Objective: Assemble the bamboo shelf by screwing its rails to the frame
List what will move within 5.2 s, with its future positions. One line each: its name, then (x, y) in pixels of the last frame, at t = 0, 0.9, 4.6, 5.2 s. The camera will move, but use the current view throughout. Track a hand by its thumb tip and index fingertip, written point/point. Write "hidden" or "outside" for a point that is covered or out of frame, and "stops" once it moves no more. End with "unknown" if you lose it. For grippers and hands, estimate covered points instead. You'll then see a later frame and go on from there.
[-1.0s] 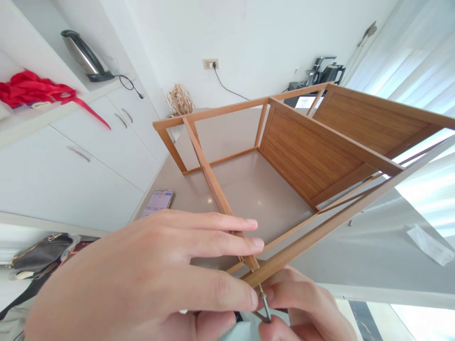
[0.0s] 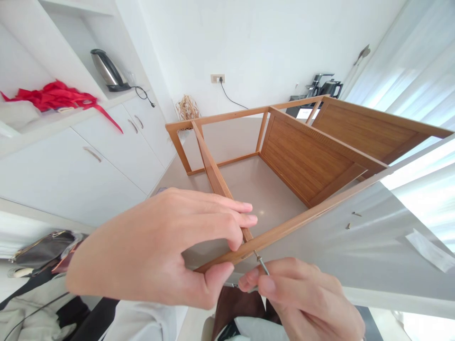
left hand: (218, 256)/(232, 257) (218, 260)/(230, 257) (228, 249)/(238, 252) (229, 250)/(239, 253)
right hand: (273, 285)/(259, 289) (259, 295)/(252, 279) unknown

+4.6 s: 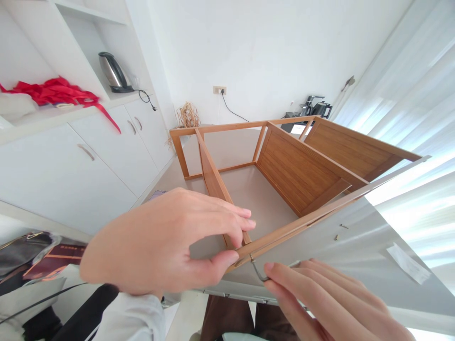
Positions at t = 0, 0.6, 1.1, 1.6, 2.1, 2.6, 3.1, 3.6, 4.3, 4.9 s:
left hand: (228, 249)/(237, 252) (230, 249)/(239, 252) (229, 251)/(238, 252) (230, 253)/(254, 249) (230, 252)/(252, 251) (229, 251)/(249, 251) stops

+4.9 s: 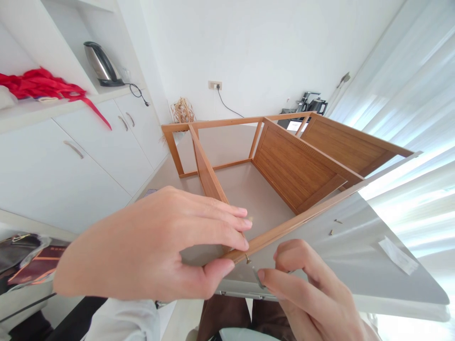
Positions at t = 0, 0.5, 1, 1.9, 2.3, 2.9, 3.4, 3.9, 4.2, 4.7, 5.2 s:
metal hex key: (260, 283) (258, 279) (258, 279) (256, 279) (251, 299) (258, 280) (258, 280) (257, 278) (255, 279) (257, 291) (259, 280)
right hand: (283, 276)/(261, 281) (288, 273)/(263, 280) (287, 273)/(262, 279) (260, 284)/(244, 282) (257, 306)/(239, 303) (290, 270)/(261, 276) (290, 272)/(262, 277) (275, 274)/(256, 278) (254, 285)/(237, 285) (263, 295)/(246, 294) (280, 274)/(262, 285)

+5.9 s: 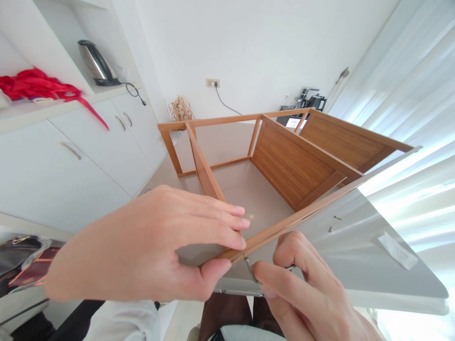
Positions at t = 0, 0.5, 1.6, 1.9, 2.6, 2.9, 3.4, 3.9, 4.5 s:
metal hex key: (255, 278) (256, 276) (251, 277) (251, 289) (259, 282) (257, 283) (255, 275) stops
right hand: (276, 272)/(257, 283) (279, 268)/(257, 276) (248, 290)/(229, 299) (249, 298)/(230, 302) (266, 281)/(264, 290) (267, 277)/(264, 293) (273, 269)/(262, 286) (264, 273)/(258, 288) (261, 278)/(253, 288)

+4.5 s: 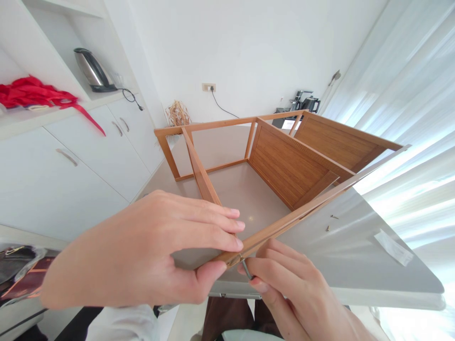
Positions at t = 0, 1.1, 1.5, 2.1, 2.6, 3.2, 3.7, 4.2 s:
metal hex key: (249, 275) (254, 286) (254, 279) (252, 276) (252, 277) (252, 275) (250, 275) (244, 283)
right hand: (256, 280)/(249, 290) (266, 283)/(252, 294) (274, 271)/(252, 274) (273, 269)/(249, 270) (275, 271)/(253, 274) (273, 270)/(258, 286) (260, 270)/(248, 281) (242, 294)/(222, 287)

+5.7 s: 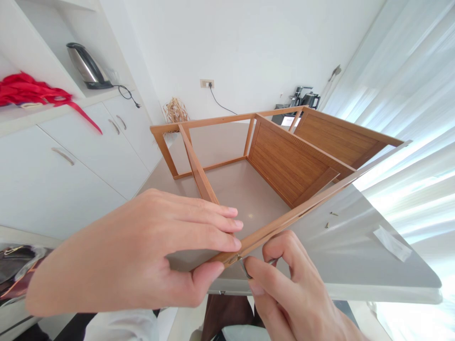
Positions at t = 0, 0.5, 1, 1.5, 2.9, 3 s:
metal hex key: (248, 274) (247, 273) (245, 278) (243, 281) (269, 269) (267, 268)
right hand: (263, 273)/(248, 278) (248, 283)/(232, 285) (242, 291)/(223, 289) (240, 288)/(225, 282) (269, 269)/(268, 284) (269, 271)/(265, 283)

